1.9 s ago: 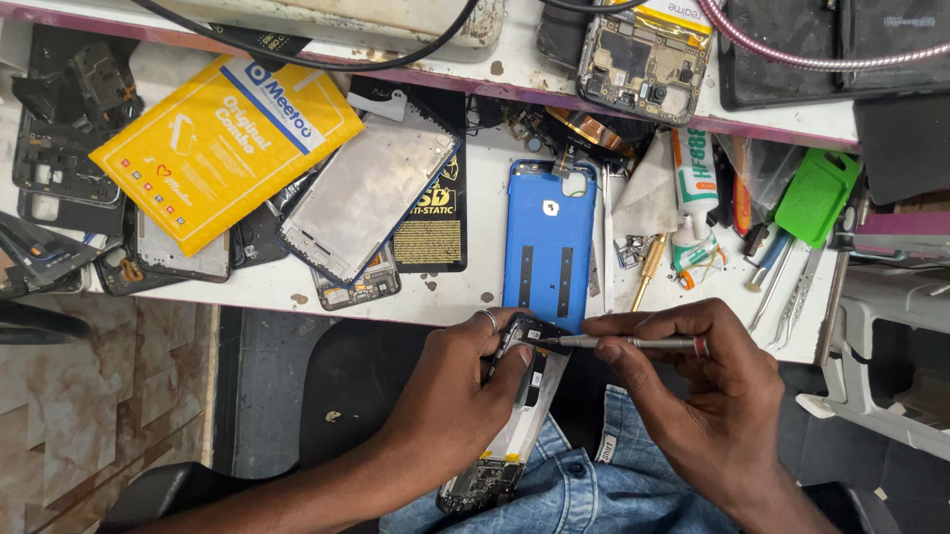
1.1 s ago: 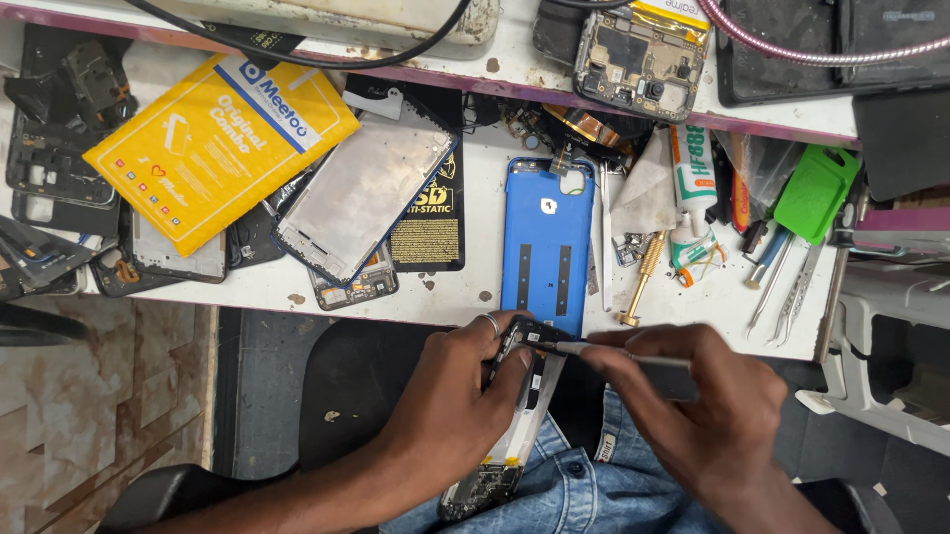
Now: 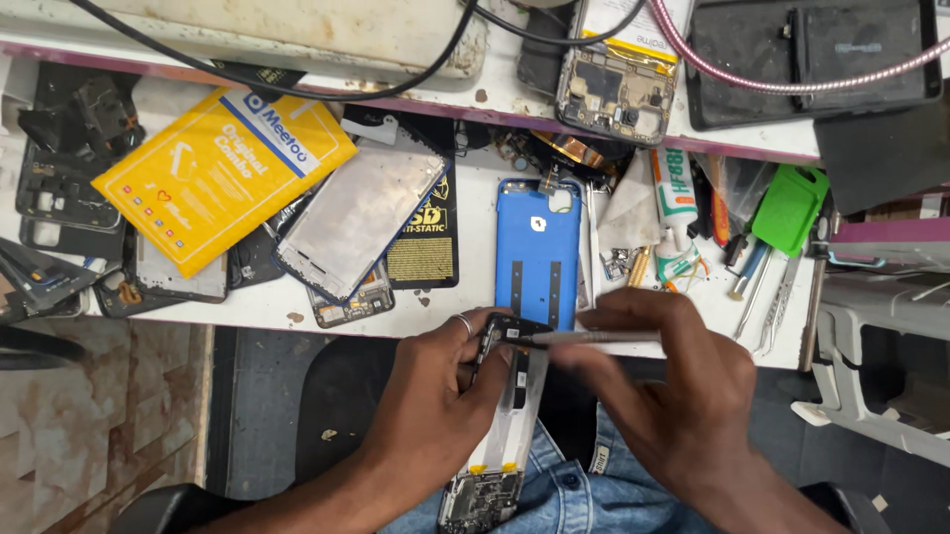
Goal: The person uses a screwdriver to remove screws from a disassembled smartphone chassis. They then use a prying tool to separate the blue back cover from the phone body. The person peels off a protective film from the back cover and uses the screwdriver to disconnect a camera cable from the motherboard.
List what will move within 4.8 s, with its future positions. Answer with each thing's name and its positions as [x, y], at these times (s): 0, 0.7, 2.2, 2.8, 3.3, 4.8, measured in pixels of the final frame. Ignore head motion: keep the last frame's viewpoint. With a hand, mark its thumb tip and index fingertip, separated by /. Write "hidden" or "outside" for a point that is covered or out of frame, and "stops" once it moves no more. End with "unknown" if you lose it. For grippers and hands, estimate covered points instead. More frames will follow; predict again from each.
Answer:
opened smartphone chassis: [503, 426] [502, 409] [617, 471] [472, 364] [481, 360] [504, 361]
silver screwdriver with red cap: [601, 337] [607, 335] [721, 368] [635, 278] [623, 274] [674, 285]
left hand: [511, 352]/[534, 326] [504, 341]/[523, 306] [549, 384]/[606, 447] [428, 259]/[522, 341] [464, 262]/[519, 307] [474, 274]/[560, 301]
right hand: [568, 346]/[607, 296] [564, 344]/[609, 297] [655, 406]/[667, 392] [628, 276]/[668, 257] [618, 269]/[654, 256] [681, 274]/[709, 256]

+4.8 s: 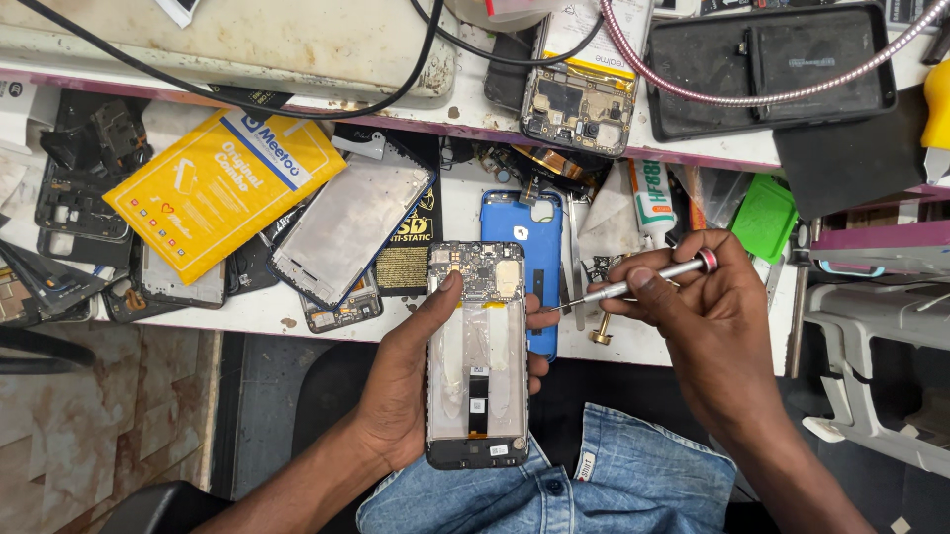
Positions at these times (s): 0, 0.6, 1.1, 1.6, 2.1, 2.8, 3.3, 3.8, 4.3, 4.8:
opened smartphone chassis: [477, 356] [494, 370] [500, 377] [500, 377] [502, 377] [502, 375] [501, 376] [501, 375] [488, 361] [493, 356]
silver screwdriver with red cap: [638, 283] [645, 296] [631, 299] [625, 297] [621, 299] [640, 318] [632, 339] [618, 366] [588, 356] [595, 334]
left hand: [446, 274]/[532, 300] [463, 292]/[552, 322] [522, 349]/[549, 327] [525, 349]/[550, 329] [527, 350]/[551, 333] [526, 345]/[549, 333] [528, 347]/[546, 361] [524, 340]/[541, 366] [508, 325]/[532, 331] [517, 352]/[529, 361]
right hand: [643, 272]/[670, 256] [656, 291]/[680, 266] [637, 291]/[659, 269] [630, 292]/[652, 268] [627, 293]/[649, 269] [640, 312]/[686, 290] [625, 335]/[680, 318] [597, 366]/[654, 354] [552, 374]/[600, 329] [569, 353]/[609, 319]

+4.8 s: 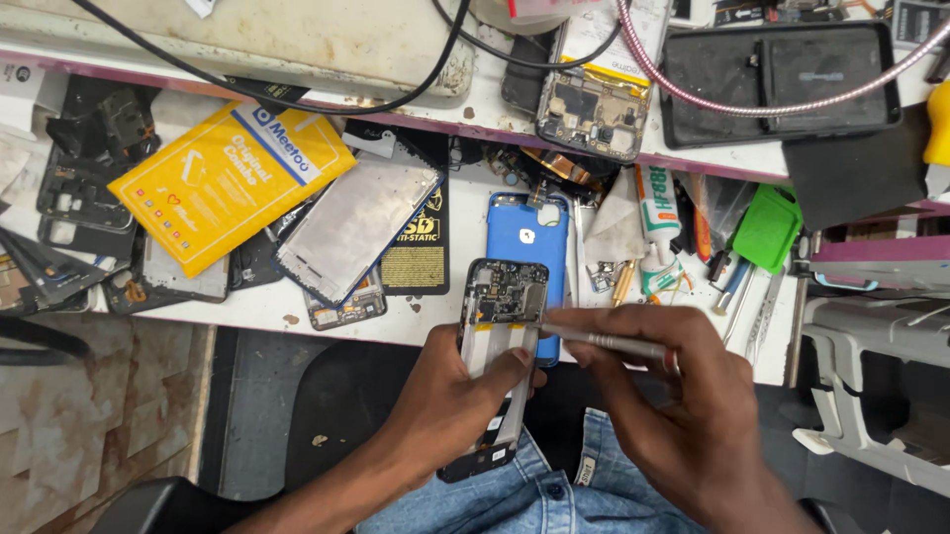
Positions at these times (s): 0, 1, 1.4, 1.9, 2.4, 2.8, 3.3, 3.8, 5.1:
opened smartphone chassis: [497, 360] [496, 361] [489, 361] [483, 364] [485, 362] [484, 364] [499, 371] [506, 376] [508, 379]
silver screwdriver with red cap: [606, 341] [624, 324] [616, 318] [671, 307] [672, 305] [671, 303] [664, 315] [638, 320] [628, 319]
left hand: [522, 356]/[533, 366] [530, 348]/[543, 347] [528, 345]/[544, 336] [517, 337]/[536, 302] [519, 336]/[537, 303] [519, 338]/[537, 302] [536, 360]/[554, 335] [544, 370]/[558, 353] [549, 381]/[540, 348]
right hand: [578, 360]/[620, 326] [581, 328]/[629, 294] [582, 325]/[623, 288] [653, 306]/[700, 277] [654, 302]/[701, 274] [656, 298]/[704, 271] [647, 311]/[691, 282] [624, 320]/[661, 291] [617, 320]/[655, 292]

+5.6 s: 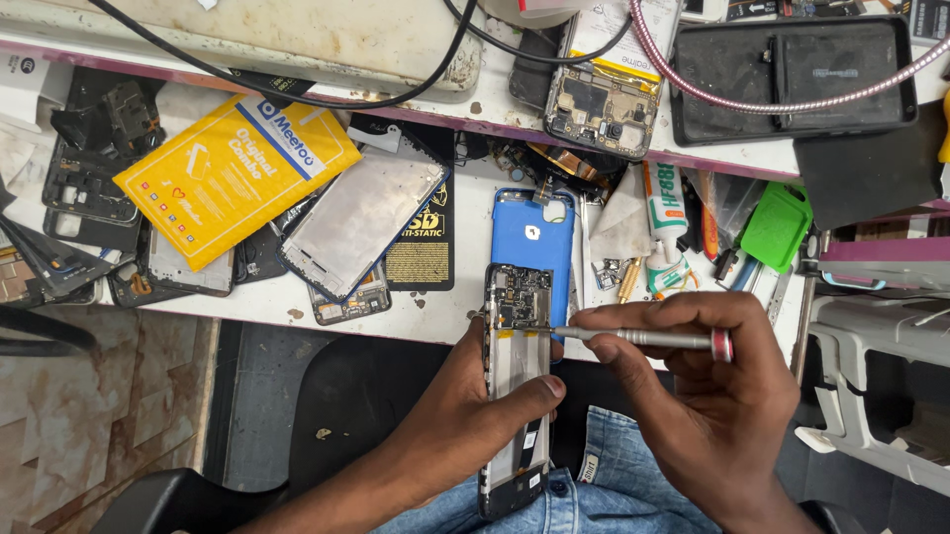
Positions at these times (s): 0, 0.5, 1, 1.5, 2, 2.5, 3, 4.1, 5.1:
opened smartphone chassis: [518, 383] [518, 384] [510, 380] [515, 382] [508, 378] [514, 374] [458, 340] [475, 364] [476, 350]
silver screwdriver with red cap: [635, 337] [634, 330] [626, 330] [633, 327] [619, 319] [678, 299] [566, 399] hidden hidden
blue phone back cover: [534, 252] [534, 252] [534, 252] [534, 252] [534, 252] [534, 252] [534, 252] [571, 302] [492, 327]
left hand: [556, 387]/[540, 344] [555, 393]/[546, 344] [548, 380]/[536, 334] [557, 393]/[544, 348] [548, 381]/[541, 343] [555, 360]/[547, 352] [427, 264]/[476, 287] [459, 286]/[491, 325] [414, 271]/[543, 285]
right hand: [622, 341]/[659, 316] [613, 319]/[639, 301] [606, 342]/[639, 313] [596, 324]/[630, 288] [590, 346]/[626, 295] [686, 287]/[707, 277] [517, 415]/[519, 418] [579, 331]/[575, 308] [500, 404]/[521, 309]

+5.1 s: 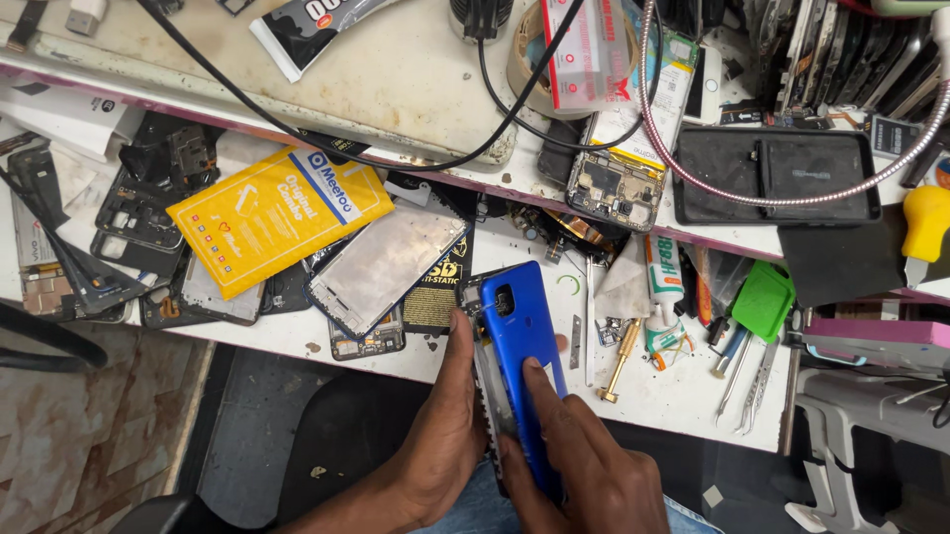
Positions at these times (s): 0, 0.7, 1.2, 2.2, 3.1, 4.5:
opened smartphone chassis: [491, 389] hidden hidden [627, 372] [612, 393] [604, 424]
blue phone back cover: [528, 363] [565, 407] [553, 370] [576, 406] [560, 444] [614, 475]
left hand: [447, 313]/[552, 335] [569, 441]/[579, 398] [534, 408]/[540, 377] [599, 449]/[576, 391] [598, 471]/[592, 394] [558, 456]/[551, 406]
right hand: [508, 441]/[532, 355] [582, 430]/[583, 353] [631, 381]/[647, 360] [669, 412]/[695, 368] [607, 373]/[585, 336] [684, 451]/[673, 405]

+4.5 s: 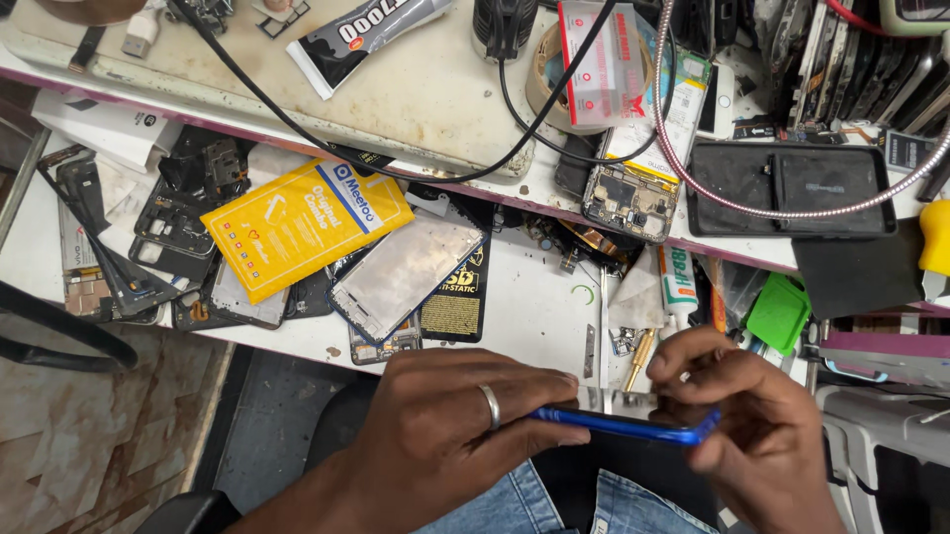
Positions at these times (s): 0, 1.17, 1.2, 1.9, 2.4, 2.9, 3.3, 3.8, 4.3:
opened smartphone chassis: [616, 417] [607, 387] [606, 387] [608, 422] [615, 431] [621, 435] [632, 413] [617, 417] [622, 408]
silver screwdriver with red cap: hidden [746, 355] [745, 356] [734, 424] [734, 431] [713, 474] [744, 472] [730, 489] [725, 411]
blue phone back cover: [623, 427] [589, 411] [588, 410] [579, 456] [590, 459] [574, 473] [599, 463] [574, 445] [586, 437]
left hand: [571, 446]/[564, 397] [588, 437]/[545, 404] [590, 432]/[545, 403] [615, 467]/[564, 441] [614, 482]/[593, 431] [612, 482]/[600, 453] [610, 493]/[598, 430] [603, 472]/[583, 409] [605, 458]/[597, 413]
right hand: [695, 446]/[683, 402] [724, 404]/[711, 395] [724, 405]/[710, 395] [620, 453]/[651, 433] [615, 467]/[642, 417] [602, 462]/[625, 439] [626, 473]/[637, 432] [618, 449]/[627, 431] [618, 452]/[646, 398]

